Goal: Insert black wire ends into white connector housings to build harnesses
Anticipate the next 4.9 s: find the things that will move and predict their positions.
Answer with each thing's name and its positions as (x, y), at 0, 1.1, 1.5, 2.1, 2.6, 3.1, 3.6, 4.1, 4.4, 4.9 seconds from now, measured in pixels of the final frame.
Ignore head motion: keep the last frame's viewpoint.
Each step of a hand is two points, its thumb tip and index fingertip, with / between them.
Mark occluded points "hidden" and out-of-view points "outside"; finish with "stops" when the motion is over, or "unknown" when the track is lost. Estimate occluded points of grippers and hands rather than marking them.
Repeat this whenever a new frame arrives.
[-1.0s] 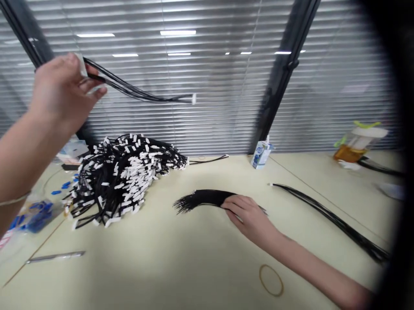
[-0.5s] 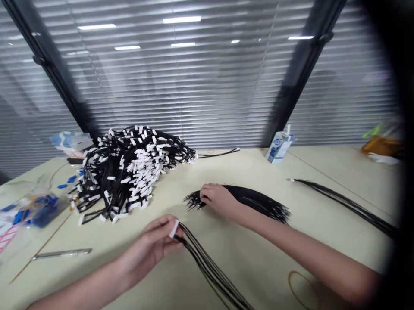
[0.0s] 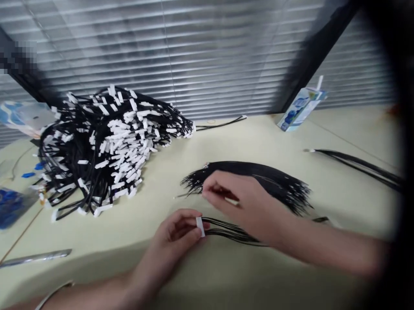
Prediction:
black wire harness with white connectors: (249, 236) (216, 238) (222, 237) (221, 238) (215, 237) (216, 239) (231, 226) (238, 222) (236, 219) (229, 228)
single black wire: (226, 196) (229, 231) (230, 235) (230, 236) (229, 234) (228, 234) hidden hidden hidden hidden
left hand: (204, 228)/(203, 219) (199, 235)/(196, 217) (200, 240)/(196, 218) (199, 241)/(196, 218) (199, 242)/(196, 218) (202, 243)/(199, 226) (198, 230)/(196, 216) (200, 233)/(196, 217) stops
right hand: (208, 190)/(209, 196) (218, 229)/(209, 234) (216, 228)/(219, 240) (217, 237)/(221, 246) (214, 232)/(212, 229) (220, 227)/(218, 240) (227, 212)/(204, 198) (214, 245)/(207, 251) (219, 245)/(219, 252) (224, 228)/(215, 237)

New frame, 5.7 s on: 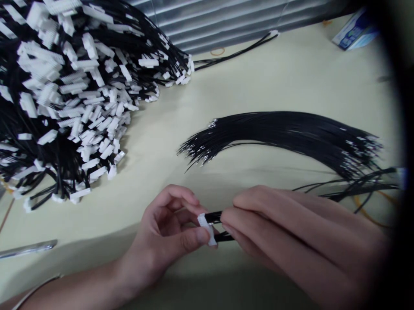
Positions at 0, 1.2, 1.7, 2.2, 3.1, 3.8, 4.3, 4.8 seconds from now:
black wire harness with white connectors: (259, 222) (300, 235) (288, 240) (271, 250) (257, 231) (220, 236) stops
left hand: (205, 233)/(195, 208) (207, 236)/(193, 210) (203, 238)/(193, 212) (201, 239)/(195, 214) (204, 238)/(187, 219) (202, 242)/(185, 226) (201, 246)/(184, 229) (201, 250)/(186, 229)

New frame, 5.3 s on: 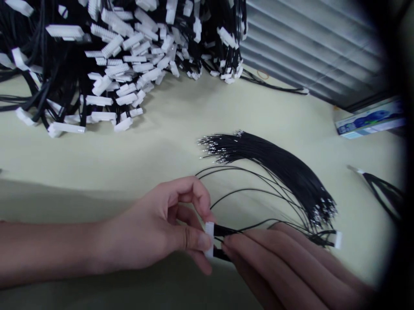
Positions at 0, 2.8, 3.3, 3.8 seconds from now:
black wire harness with white connectors: (249, 237) (258, 252) stops
left hand: (221, 242)/(204, 220) (221, 255)/(209, 219) stops

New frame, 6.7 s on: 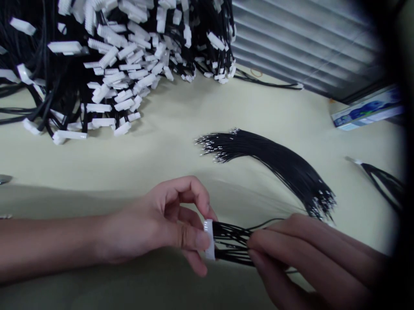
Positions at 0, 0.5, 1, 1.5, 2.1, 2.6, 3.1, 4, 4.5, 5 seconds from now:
black wire harness with white connectors: (246, 241) (239, 241) (237, 240) (245, 233) (246, 233) (247, 234) (262, 243) (264, 237) (258, 226) (249, 224)
single black wire: hidden hidden hidden hidden hidden hidden hidden (256, 168) (271, 181) (271, 181)
left hand: (217, 242)/(204, 216) (216, 243)/(203, 218) (216, 244)/(203, 218) (215, 241)/(202, 215) (216, 242)/(203, 217) (214, 240)/(202, 218) (219, 243)/(202, 219) (220, 241)/(202, 219) (216, 236)/(201, 214) (215, 234)/(201, 211)
right hand: (243, 274)/(240, 258) (251, 244)/(241, 255) (247, 248)/(239, 260) unknown

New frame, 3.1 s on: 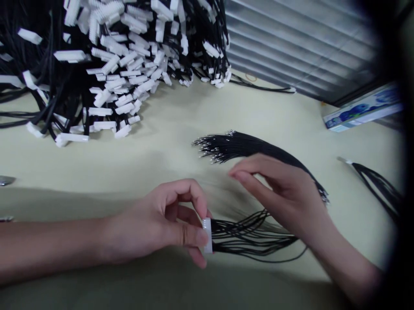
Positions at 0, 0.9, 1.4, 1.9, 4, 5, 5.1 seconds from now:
black wire harness with white connectors: (256, 237) (257, 231) (251, 221) (243, 220) (270, 221) stops
single black wire: hidden (252, 168) (265, 181) stops
left hand: (216, 237)/(199, 216) (216, 236)/(200, 216) (212, 232)/(199, 212) (212, 230)/(199, 209) (213, 220)/(200, 208) (210, 220)/(197, 205) (210, 222)/(197, 207)
right hand: (237, 181)/(231, 184) (274, 169)/(262, 163) unknown

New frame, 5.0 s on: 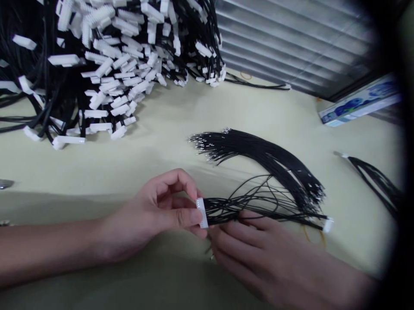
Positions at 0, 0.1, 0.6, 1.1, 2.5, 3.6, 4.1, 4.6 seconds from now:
black wire harness with white connectors: (262, 211) (262, 214) (254, 210) (252, 209) (265, 265) (268, 278) (274, 248) (261, 240)
single black wire: (261, 176) (261, 176) (261, 176) (261, 176) (261, 176) (257, 182) (265, 191) (276, 201)
left hand: (204, 215)/(192, 202) (205, 218)/(193, 203) (207, 222)/(194, 207) (207, 222)/(195, 208) (176, 286)/(212, 287) (218, 253)/(196, 255) (220, 233)/(210, 242) (223, 234)/(212, 243)
right hand: (226, 262)/(217, 257) (226, 280)/(221, 278) (240, 239)/(232, 239) (235, 236)/(230, 236) (230, 276)/(222, 272) (232, 219)/(221, 221) unknown

